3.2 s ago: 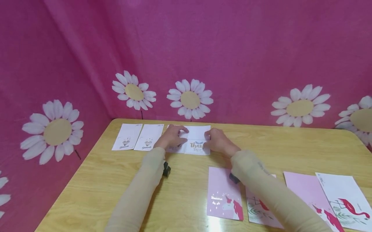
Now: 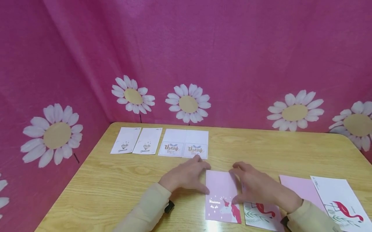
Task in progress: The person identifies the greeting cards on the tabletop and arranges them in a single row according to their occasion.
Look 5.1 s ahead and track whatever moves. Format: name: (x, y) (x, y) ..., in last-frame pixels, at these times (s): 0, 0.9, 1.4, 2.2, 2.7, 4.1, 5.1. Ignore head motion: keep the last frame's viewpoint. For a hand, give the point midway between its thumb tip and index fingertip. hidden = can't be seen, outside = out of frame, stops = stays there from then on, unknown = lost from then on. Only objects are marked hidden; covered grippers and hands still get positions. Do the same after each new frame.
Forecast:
pink unicorn card: (223, 195) (224, 194) (223, 187) (231, 157) (230, 146) (225, 145) (224, 146)
left hand: (212, 177) (217, 172) (215, 166) (218, 144) (218, 139) (217, 141) (216, 143)
right hand: (230, 184) (230, 182) (231, 173) (243, 151) (242, 141) (234, 141) (232, 146)

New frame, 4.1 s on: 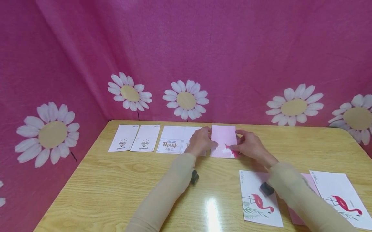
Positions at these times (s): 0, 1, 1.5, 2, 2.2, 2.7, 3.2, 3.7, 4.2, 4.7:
pink unicorn card: (298, 213) (298, 213) (298, 213) (298, 213) (298, 213) (298, 213) (298, 213) (298, 213) (316, 205) (318, 202)
left hand: (215, 137) (215, 140) (215, 139) (217, 136) (221, 133) (239, 145) (258, 157) (272, 163) (279, 172) (278, 171)
right hand: (233, 138) (230, 142) (231, 142) (233, 139) (237, 140) (253, 152) (275, 160) (290, 170) (296, 179) (292, 177)

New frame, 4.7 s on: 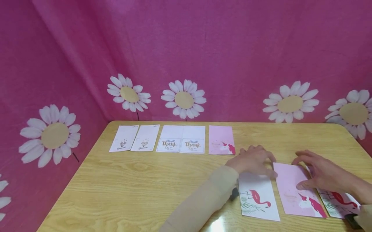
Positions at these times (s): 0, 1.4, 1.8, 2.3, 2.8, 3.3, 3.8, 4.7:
pink unicorn card: (297, 189) (277, 162) (273, 154) (263, 145) (256, 140) (253, 138) (250, 137) (246, 139)
left hand: (275, 167) (261, 143) (259, 144) (252, 141) (245, 137) (232, 132) (232, 139) (234, 141)
right hand: (289, 173) (290, 149) (288, 144) (280, 140) (272, 137) (267, 134) (263, 133) (256, 135)

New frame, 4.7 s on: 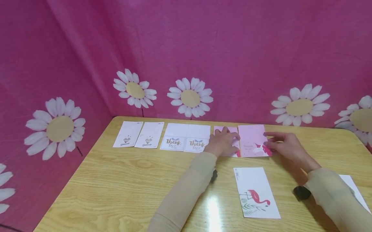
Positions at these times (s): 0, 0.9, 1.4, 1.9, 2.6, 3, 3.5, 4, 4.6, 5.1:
left hand: (240, 142) (239, 142) (239, 142) (239, 142) (239, 142) (243, 143) (240, 163) (238, 173) (239, 171) (243, 172)
right hand: (263, 137) (260, 141) (258, 142) (257, 144) (259, 142) (263, 144) (260, 161) (256, 176) stops

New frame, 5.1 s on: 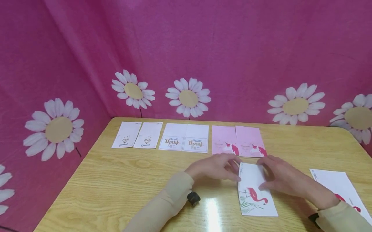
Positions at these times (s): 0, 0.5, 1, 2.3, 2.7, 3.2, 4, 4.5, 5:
white flamingo card: (256, 189) (257, 189) (258, 187) (277, 157) (285, 151) (286, 143) (285, 139) (281, 141) (281, 143)
left hand: (241, 170) (245, 171) (247, 169) (260, 143) (267, 137) (268, 129) (271, 140) (268, 145) (267, 145)
right hand: (255, 174) (255, 174) (258, 173) (284, 155) (294, 149) (297, 146) (294, 140) (292, 142) (290, 146)

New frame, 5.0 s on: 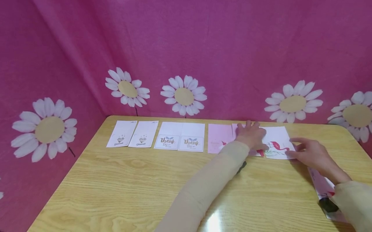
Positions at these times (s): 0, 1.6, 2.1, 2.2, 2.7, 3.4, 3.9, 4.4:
white flamingo card: (325, 189) (325, 189) (333, 201) (330, 202) (324, 200) (318, 194) (317, 189) (318, 179)
left hand: (264, 144) (302, 158) (304, 174) (302, 175) (301, 173) (302, 167) (300, 161) (297, 151)

